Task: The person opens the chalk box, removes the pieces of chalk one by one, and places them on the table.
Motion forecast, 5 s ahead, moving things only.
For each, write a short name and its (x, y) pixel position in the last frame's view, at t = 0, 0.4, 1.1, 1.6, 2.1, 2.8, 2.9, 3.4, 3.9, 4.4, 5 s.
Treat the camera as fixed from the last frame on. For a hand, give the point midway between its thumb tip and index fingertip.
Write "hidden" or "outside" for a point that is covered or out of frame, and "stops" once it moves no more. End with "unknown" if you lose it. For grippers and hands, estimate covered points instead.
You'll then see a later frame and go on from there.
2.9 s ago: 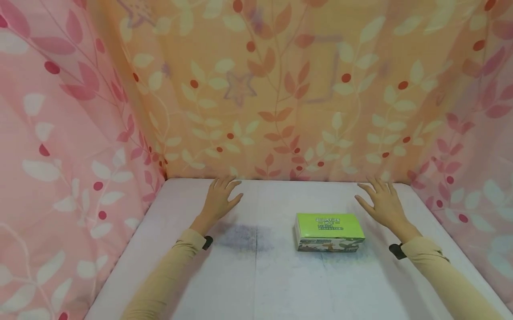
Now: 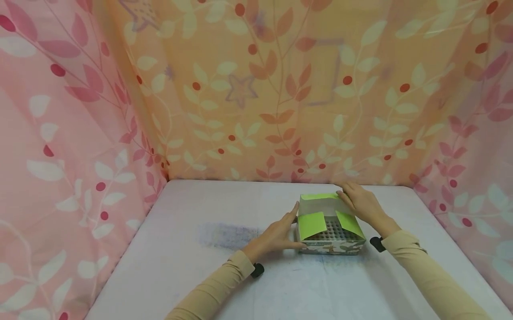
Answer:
left hand: (302, 227) (303, 230) (304, 231) (308, 226) (312, 221) (301, 216) (300, 215) (289, 213) (288, 224) (291, 230) (291, 230)
right hand: (336, 191) (345, 196) (350, 199) (359, 209) (346, 226) (357, 215) (359, 214) (377, 214) (381, 223) (373, 229) (372, 226)

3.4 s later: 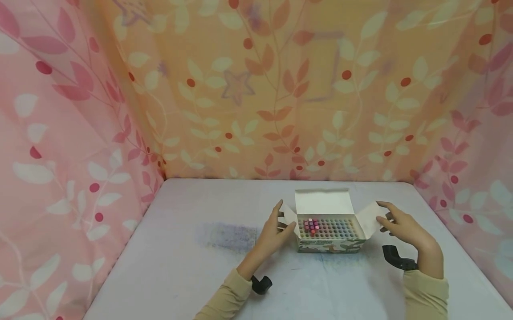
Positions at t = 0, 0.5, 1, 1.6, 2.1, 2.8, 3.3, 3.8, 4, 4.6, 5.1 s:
left hand: (287, 212) (286, 224) (290, 229) (290, 230) (287, 223) (310, 218) (316, 220) (317, 222) (317, 221) (317, 214) (314, 207)
right hand: (376, 212) (381, 221) (372, 227) (372, 224) (357, 211) (332, 229) (331, 230) unknown

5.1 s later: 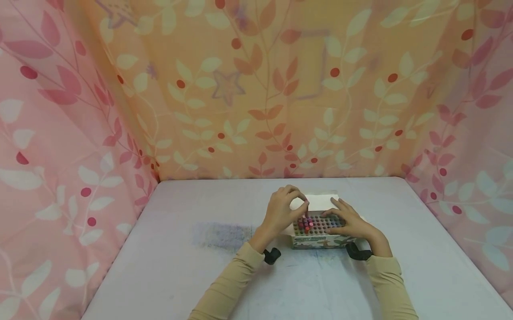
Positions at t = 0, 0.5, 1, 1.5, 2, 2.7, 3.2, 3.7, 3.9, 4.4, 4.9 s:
dark pink chalk stick: (307, 212) (291, 212) (268, 209) (258, 221) (255, 232) (255, 236) (255, 236) (255, 236) (255, 236) (256, 230) (256, 230)
left hand: (306, 204) (290, 203) (267, 201) (257, 212) (256, 223) (256, 226) (256, 228) (257, 228) (256, 226) (261, 216) (268, 204)

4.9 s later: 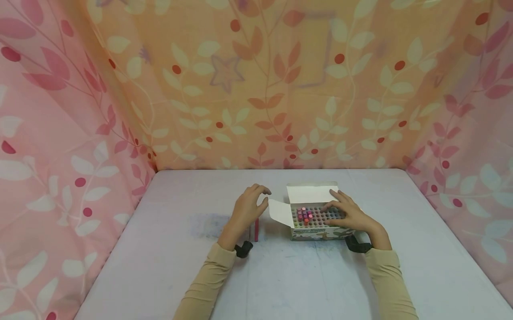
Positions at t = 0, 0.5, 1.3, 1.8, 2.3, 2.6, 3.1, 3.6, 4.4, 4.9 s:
magenta chalk stick: hidden hidden hidden hidden (310, 211) (312, 208) (305, 206) (292, 211) (268, 216) (258, 217)
left hand: (267, 197) (289, 204) (311, 214) (311, 214) (311, 210) (311, 203) (305, 197) (292, 201) (267, 205) (257, 208)

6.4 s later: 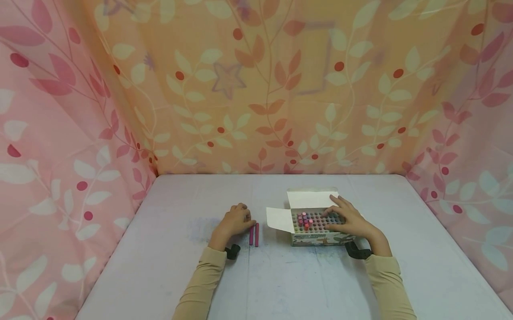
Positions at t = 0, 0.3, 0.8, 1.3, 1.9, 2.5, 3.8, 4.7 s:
light pink chalk stick: hidden hidden hidden hidden hidden hidden (310, 221) (300, 211)
left hand: (251, 224) (250, 225) (251, 222) (255, 216) (268, 209) (296, 219) (310, 221) (298, 205)

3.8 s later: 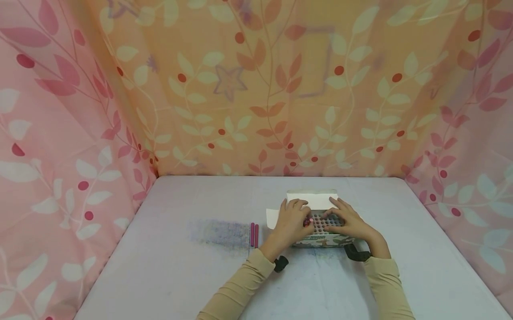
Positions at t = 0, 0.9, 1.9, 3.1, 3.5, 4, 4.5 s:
light pink chalk stick: (309, 222) (300, 212) (270, 207) (247, 229) (247, 234) stops
left hand: (310, 223) (298, 206) (267, 201) (246, 219) (246, 223) stops

